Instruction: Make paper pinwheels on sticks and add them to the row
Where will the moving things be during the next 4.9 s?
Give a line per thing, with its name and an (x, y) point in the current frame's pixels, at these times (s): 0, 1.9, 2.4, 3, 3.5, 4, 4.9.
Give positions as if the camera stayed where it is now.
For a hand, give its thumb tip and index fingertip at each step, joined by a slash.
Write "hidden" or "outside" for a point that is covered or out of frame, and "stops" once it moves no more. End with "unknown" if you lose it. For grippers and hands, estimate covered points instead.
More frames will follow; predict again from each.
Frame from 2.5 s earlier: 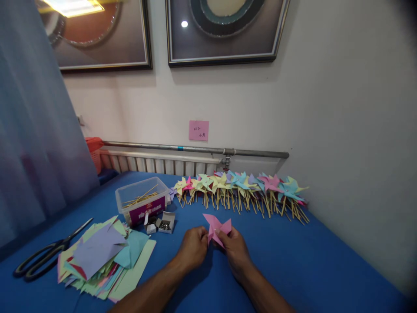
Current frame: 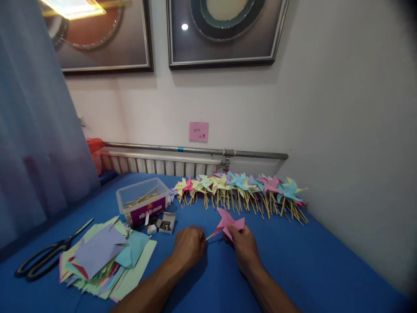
pink paper pinwheel on a stick: (228, 224) (195, 179) (193, 183) stops
lavender paper square: (99, 249) (99, 249) (99, 249) (99, 249) (99, 249) (104, 244) (105, 233)
left hand: (201, 240)/(203, 242) (194, 198)/(193, 201) (199, 204)/(198, 206) (209, 246)/(207, 249) (189, 240)/(189, 245) (100, 262)/(100, 254) (94, 244)/(99, 244)
right hand: (227, 222)/(227, 224) (223, 223)/(221, 226) (222, 224)/(220, 227) (221, 221)/(221, 234) (219, 222)/(221, 235) stops

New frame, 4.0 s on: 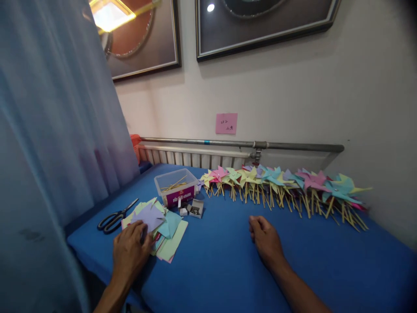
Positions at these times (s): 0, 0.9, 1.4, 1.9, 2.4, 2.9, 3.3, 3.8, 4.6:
lavender paper square: (149, 218) (150, 209) (161, 197) (185, 202) (246, 215) (245, 219) (243, 222) (246, 224) (247, 225)
left hand: (147, 230)/(147, 225) (144, 216)/(146, 217) (147, 197)/(148, 196) (184, 195)/(179, 198) (238, 206)/(233, 212) (237, 211)/(232, 216) (234, 211)/(230, 213) (235, 218)/(240, 218) (239, 222)/(243, 223)
right hand: (249, 216)/(249, 226) (248, 215)/(249, 227) (249, 216)/(249, 227) (242, 215)/(241, 225) (248, 214)/(244, 213) (247, 213)/(242, 214) (243, 217)/(239, 217) (248, 214)/(240, 217) (244, 218)/(242, 215)

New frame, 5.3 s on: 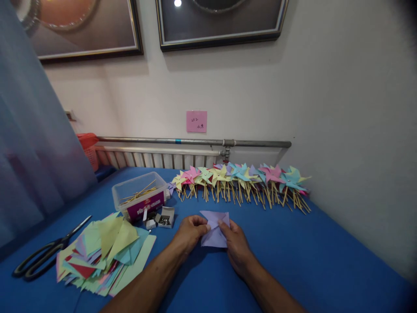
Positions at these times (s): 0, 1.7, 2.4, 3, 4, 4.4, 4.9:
lavender paper square: (214, 229) (206, 222) (218, 225) (215, 228) (218, 231) (219, 227) (215, 226)
left hand: (213, 227)/(207, 225) (199, 214)/(196, 213) (210, 218)/(206, 219) (208, 219)/(202, 221) (204, 225)/(211, 228) (209, 228)/(214, 226) (212, 225)/(207, 227)
right hand: (217, 218)/(212, 216) (221, 232)/(212, 207) (217, 222)/(216, 222) (215, 223)/(213, 225) (214, 222)/(210, 223) (216, 223)/(214, 220) (214, 224)/(211, 223)

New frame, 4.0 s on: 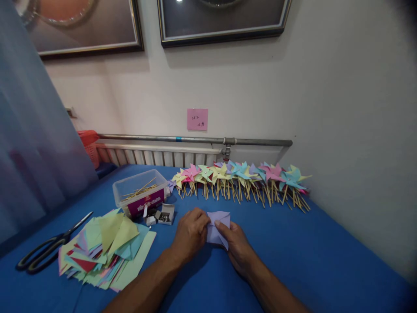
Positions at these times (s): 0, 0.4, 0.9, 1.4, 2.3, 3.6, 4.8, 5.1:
lavender paper square: (218, 228) (219, 224) (215, 223) (212, 226) (209, 229) (210, 232) stops
left hand: (204, 222)/(210, 225) (208, 225)/(214, 223) (211, 222)/(206, 224) (211, 225)/(203, 225) (213, 228)/(204, 229) (210, 230)/(206, 229) (214, 229)/(207, 229) (212, 228)/(205, 228)
right hand: (214, 219)/(210, 220) (215, 220)/(214, 217) (213, 221)/(211, 220) (211, 224)/(209, 224) (212, 223)/(215, 225) (215, 226)/(209, 223) (215, 231)/(208, 218) (214, 230)/(209, 218)

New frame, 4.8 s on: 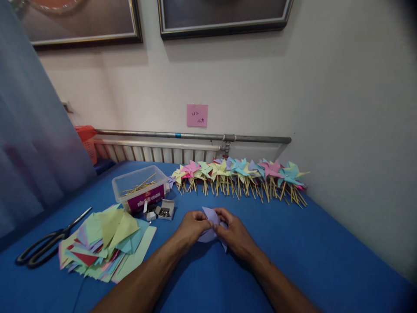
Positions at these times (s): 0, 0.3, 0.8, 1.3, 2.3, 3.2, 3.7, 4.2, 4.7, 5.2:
lavender paper square: (212, 226) (212, 225) (211, 226) (212, 227) (210, 221) (205, 219) (205, 221) (207, 221) stops
left hand: (215, 223)/(207, 224) (213, 223)/(205, 223) (211, 222)/(205, 223) (212, 223)/(206, 224) (209, 221)/(206, 219) (204, 216)/(199, 214) (205, 218)/(203, 216) (210, 220)/(207, 218) (210, 221)/(204, 220) (212, 220)/(208, 220)
right hand: (215, 225)/(208, 213) (215, 225)/(209, 213) (214, 214)/(210, 216) (213, 220)/(213, 222) (214, 215)/(216, 205) (218, 220)/(210, 214) (216, 219)/(213, 225) (213, 217)/(216, 225) (212, 219)/(217, 226) (212, 217)/(216, 199)

